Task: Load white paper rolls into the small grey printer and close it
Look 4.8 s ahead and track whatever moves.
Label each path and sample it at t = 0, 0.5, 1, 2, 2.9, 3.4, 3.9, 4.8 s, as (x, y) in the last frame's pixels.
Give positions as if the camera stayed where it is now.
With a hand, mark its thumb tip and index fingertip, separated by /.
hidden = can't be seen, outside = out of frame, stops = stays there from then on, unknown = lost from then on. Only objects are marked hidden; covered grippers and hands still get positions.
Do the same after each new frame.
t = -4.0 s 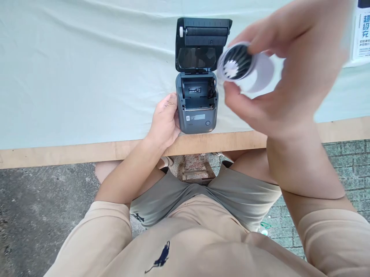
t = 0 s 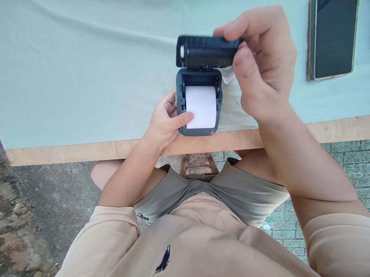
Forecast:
white paper roll with wide black core: (201, 102) (198, 119) (198, 123) (202, 124) (201, 122) (203, 103) (203, 98) (203, 98)
left hand: (196, 114)/(191, 95) (187, 105)/(191, 93) (186, 102)/(192, 94) (172, 90)/(191, 96) (177, 94)/(191, 98) (175, 91)/(188, 99) stops
right hand: (238, 52)/(223, 42) (215, 110)/(204, 113) (210, 105)/(214, 65) (210, 108)/(213, 66) (207, 113)/(210, 74) (244, 13)/(226, 40) (230, 54)/(215, 73) (208, 102)/(203, 92)

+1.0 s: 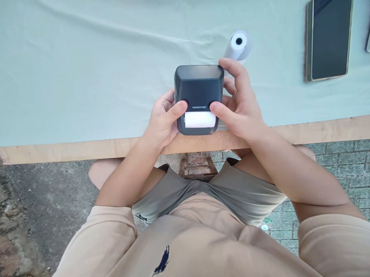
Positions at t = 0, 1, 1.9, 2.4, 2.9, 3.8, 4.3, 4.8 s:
white paper roll with wide black core: (200, 119) (204, 121) (203, 119) (205, 100) (204, 96) (205, 95) (331, 24) (304, 39)
left hand: (188, 99)/(193, 92) (173, 87)/(192, 94) (178, 92)/(193, 95) (176, 89)/(189, 97) (174, 86)/(190, 92) (177, 87)/(190, 94) (173, 85)/(190, 89) (173, 85)/(191, 88)
right hand: (211, 103)/(216, 62) (212, 106)/(214, 64) (208, 111)/(212, 72) (248, 9)/(228, 37) (234, 49)/(217, 70) (209, 100)/(204, 90) (315, 49)/(300, 42) unknown

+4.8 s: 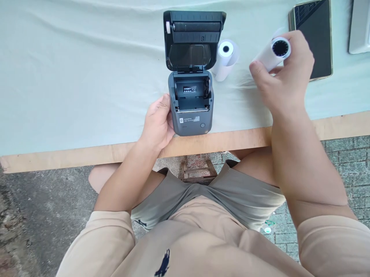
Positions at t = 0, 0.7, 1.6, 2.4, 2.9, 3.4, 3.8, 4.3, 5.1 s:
white paper roll with wide black core: (276, 48) (257, 60) stops
white paper roll with narrow core: (224, 60) (224, 60) (231, 45) (194, 96) (194, 97) (192, 104) stops
left hand: (166, 91)/(183, 93) (166, 91)/(183, 93) (166, 91)/(183, 94) (168, 92)/(182, 98) (167, 92)/(180, 99) (167, 91)/(181, 98) (167, 92)/(180, 99) (168, 92)/(181, 95) (189, 117)/(184, 95)

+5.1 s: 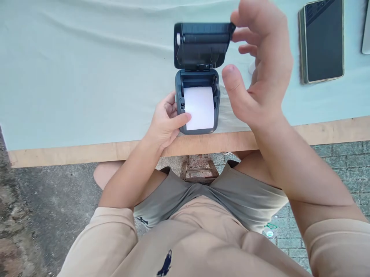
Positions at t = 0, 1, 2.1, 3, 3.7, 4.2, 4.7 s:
white paper roll with narrow core: (199, 103) (200, 122) (199, 123) (200, 123) (198, 123) (199, 102) (199, 101)
left hand: (194, 117)/(189, 94) (187, 102)/(191, 95) (180, 97)/(192, 98) (170, 86)/(197, 87) (168, 87)/(194, 88) (170, 87)/(192, 89) (168, 87)/(191, 92)
right hand: (229, 66)/(226, 13) (209, 107)/(216, 71) (199, 128)/(215, 63) (198, 128)/(216, 50) (206, 117)/(209, 58) (227, 47)/(215, 44) (194, 98)/(195, 78)

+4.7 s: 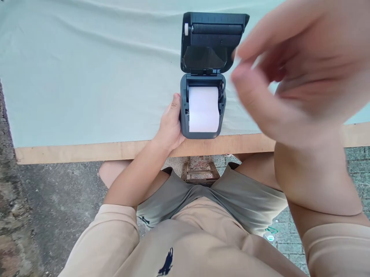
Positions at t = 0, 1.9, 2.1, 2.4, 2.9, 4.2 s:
white paper roll with wide black core: (272, 65) (272, 65) (272, 65) (272, 65) (272, 65) (203, 95)
white paper roll with narrow core: (203, 103) hidden (347, 47) (305, 57) (298, 66) (298, 66)

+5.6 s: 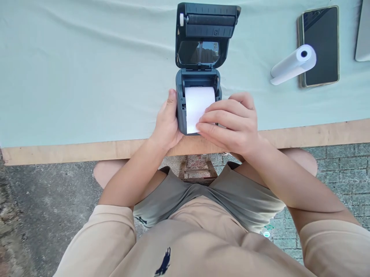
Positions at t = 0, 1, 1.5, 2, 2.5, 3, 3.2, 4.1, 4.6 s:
white paper roll with wide black core: (200, 104) (204, 107) (205, 123) (202, 124) (201, 123) (200, 122) (200, 122) (200, 124) (202, 126)
left hand: (171, 87)/(194, 91) (199, 117)/(196, 93) (196, 111)/(195, 92) (193, 102)/(196, 91) (173, 85)/(199, 91) (171, 85)/(194, 92) (169, 84)/(194, 92) (167, 84)/(198, 91) (173, 86)/(197, 91)
right hand: (200, 123)/(204, 130) (241, 69)/(246, 13) (213, 107)/(219, 73) (210, 111)/(216, 68) (210, 109)/(216, 67) (226, 98)/(217, 70) (226, 97)/(216, 69) (212, 120)/(216, 69) (197, 130)/(214, 62)

